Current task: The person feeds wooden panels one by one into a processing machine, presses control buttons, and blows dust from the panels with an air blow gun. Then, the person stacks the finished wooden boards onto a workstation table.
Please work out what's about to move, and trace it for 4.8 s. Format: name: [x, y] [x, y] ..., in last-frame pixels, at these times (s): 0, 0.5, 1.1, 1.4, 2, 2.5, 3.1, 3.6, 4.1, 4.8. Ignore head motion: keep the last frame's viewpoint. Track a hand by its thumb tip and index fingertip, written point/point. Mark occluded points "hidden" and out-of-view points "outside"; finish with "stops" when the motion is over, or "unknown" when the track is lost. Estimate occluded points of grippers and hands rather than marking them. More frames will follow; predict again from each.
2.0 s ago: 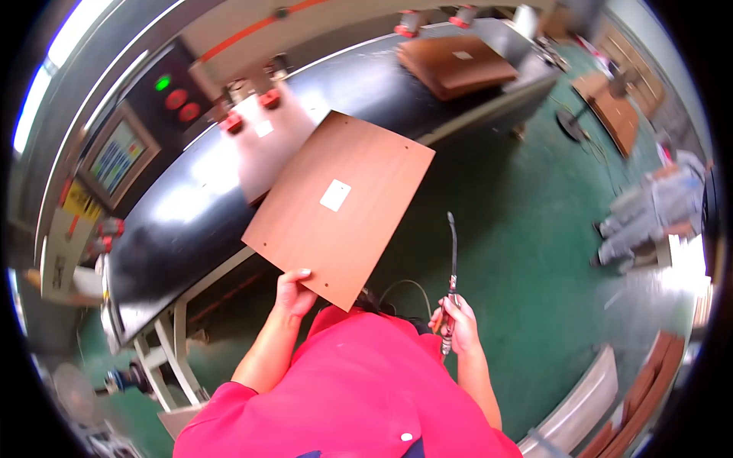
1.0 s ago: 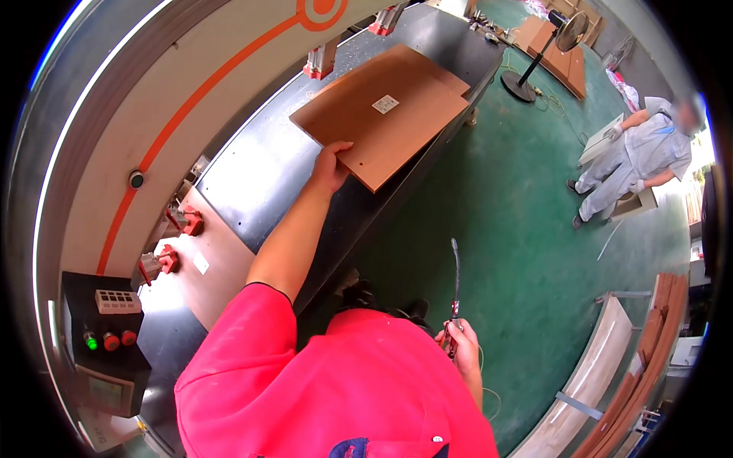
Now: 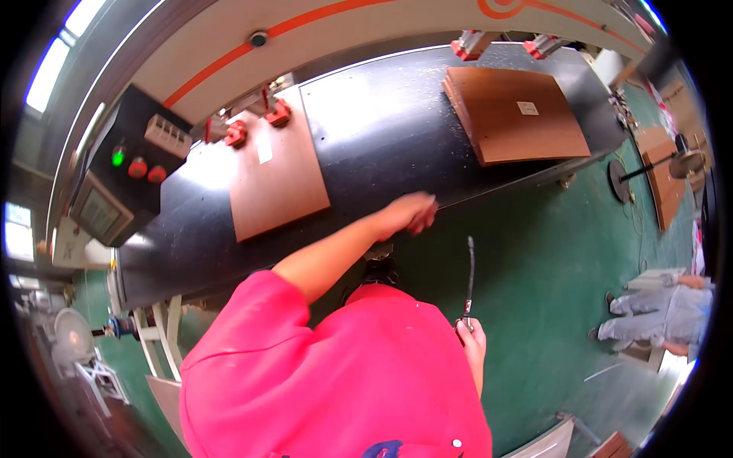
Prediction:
small brown wooden panel: [274, 166] [274, 166] [274, 166] [274, 166] [274, 166] [273, 165] [279, 218] [293, 226] [324, 264] [520, 218]
air blow gun with hose: [467, 314] [440, 400] outside outside [394, 359] [347, 351] [348, 352] [379, 352] [469, 358] [576, 313]
left hand: [431, 199]/[433, 212] [341, 369]/[341, 370] [328, 371]/[329, 370] [322, 366]/[323, 365] [316, 361]/[316, 362] [280, 229]/[266, 212] [299, 301]/[288, 283] [264, 288]/[269, 275] [288, 343]/[296, 309] [454, 244]/[474, 218]
right hand: [462, 321]/[462, 322] [448, 428]/[441, 397] outside outside [390, 367]/[395, 365] [343, 352]/[348, 354] [348, 358]/[350, 360] [364, 360]/[373, 357] [446, 364]/[458, 355] [557, 320]/[562, 295]

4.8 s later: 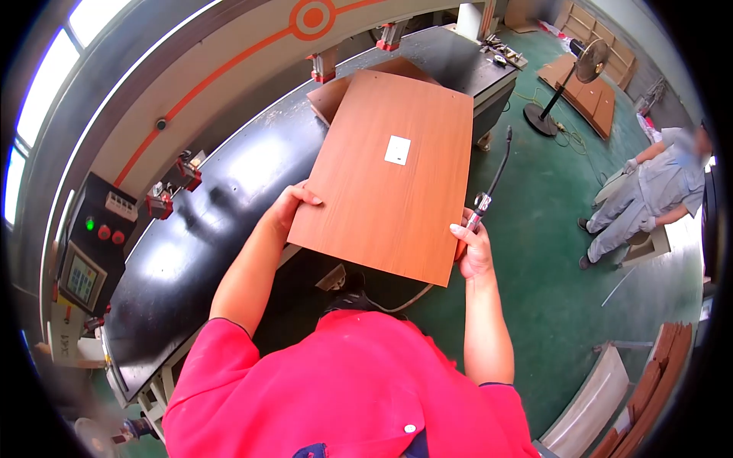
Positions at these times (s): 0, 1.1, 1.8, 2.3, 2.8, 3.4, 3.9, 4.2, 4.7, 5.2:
small brown wooden panel: [392, 172] [385, 104] [390, 99] stops
air blow gun with hose: [476, 214] [390, 120] [531, 342] [515, 418] [409, 437] outside outside outside outside outside
left hand: [315, 204]/[336, 184] [341, 81]/[331, 82] [392, 137]/[394, 135] [384, 284]/[379, 284] [426, 265]/[423, 266] [466, 350]/[462, 349] outside outside/[561, 457] outside/[589, 455] outside
right hand: [455, 227]/[453, 207] [376, 128]/[383, 130] [544, 333]/[538, 337] [517, 408]/[512, 408] [411, 430]/[408, 430] outside outside outside unknown

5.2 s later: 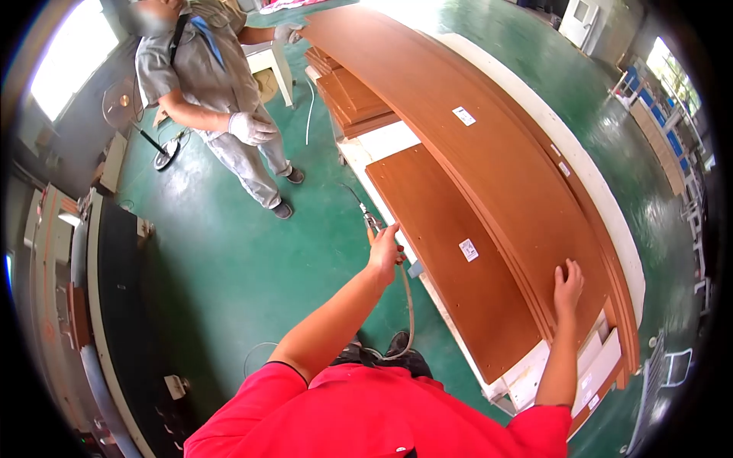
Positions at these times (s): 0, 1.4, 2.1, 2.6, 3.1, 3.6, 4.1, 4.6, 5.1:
air blow gun with hose: [373, 226] [376, 297] [510, 293] [591, 337] [588, 326] [603, 319] [603, 319] hidden hidden
long brown wooden board: hidden [522, 203] [522, 203] [522, 203] [521, 205] [510, 216] [479, 235] [484, 168] [439, 103]
left hand: [398, 225]/[398, 230] [360, 288]/[365, 291] [498, 351]/[510, 329] [500, 270]/[492, 273] [526, 227]/[500, 231] [512, 238]/[501, 246] [482, 270]/[475, 267] [500, 267]/[484, 271] [294, 366]/[291, 370]
right hand: [560, 270]/[570, 260] [536, 302]/[543, 296] [499, 328]/[498, 316] [578, 346]/[577, 349] [576, 336]/[585, 339] [578, 301]/[582, 300] [559, 338]/[569, 334] [582, 300]/[584, 295] [491, 280]/[500, 273]

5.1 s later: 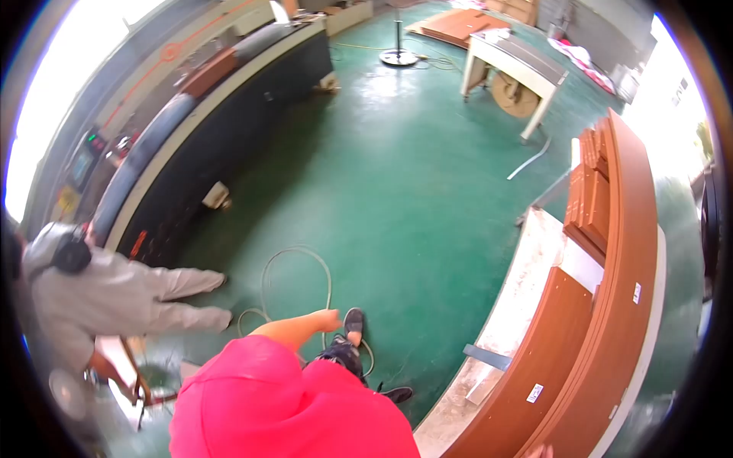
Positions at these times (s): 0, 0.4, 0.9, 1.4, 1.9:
left hand: [343, 325]/[334, 321] [288, 293]/[286, 296] [285, 257]/[285, 259] [293, 210]/[293, 216] [207, 130]/[215, 136]
right hand: [544, 444]/[550, 444] [330, 51]/[306, 83] outside [322, 34]/[323, 35] [298, 58]/[297, 60]

